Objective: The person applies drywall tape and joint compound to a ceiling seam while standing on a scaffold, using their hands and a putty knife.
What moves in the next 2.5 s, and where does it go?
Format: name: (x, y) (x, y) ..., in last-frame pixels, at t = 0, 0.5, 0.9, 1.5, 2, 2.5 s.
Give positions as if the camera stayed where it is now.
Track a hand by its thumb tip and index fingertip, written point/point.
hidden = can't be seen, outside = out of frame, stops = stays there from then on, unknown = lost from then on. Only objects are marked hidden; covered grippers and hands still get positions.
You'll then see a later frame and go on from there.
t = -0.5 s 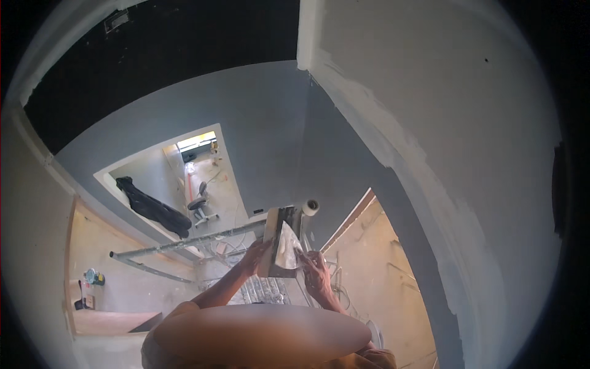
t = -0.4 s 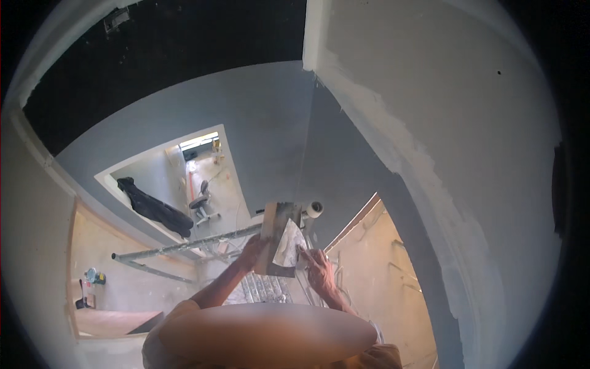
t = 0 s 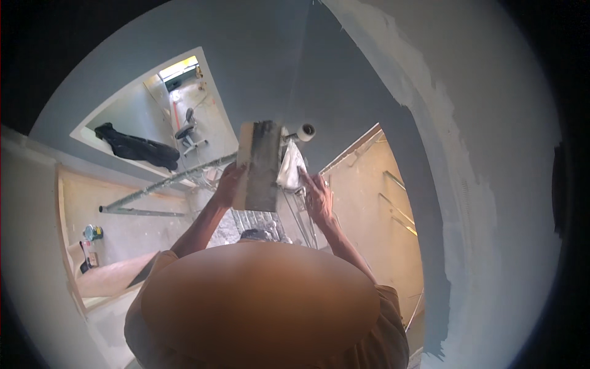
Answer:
wide drywall skimming blade with wooden grip: (257, 166) (263, 161) (274, 172) (265, 188) (258, 194) (226, 196)
putty knife: (295, 169) (317, 201) (305, 183) (289, 192) (299, 182) (296, 167)
left hand: (245, 163)/(252, 160) (253, 161)/(253, 157) (266, 175)/(264, 175) (256, 184)/(261, 178) (244, 193)/(253, 189) (212, 204)/(219, 195)
right hand: (311, 190)/(303, 170) (324, 214)/(318, 216) (311, 194)/(307, 200) (310, 206)/(297, 189) (315, 199)/(303, 181) (296, 190)/(290, 180)

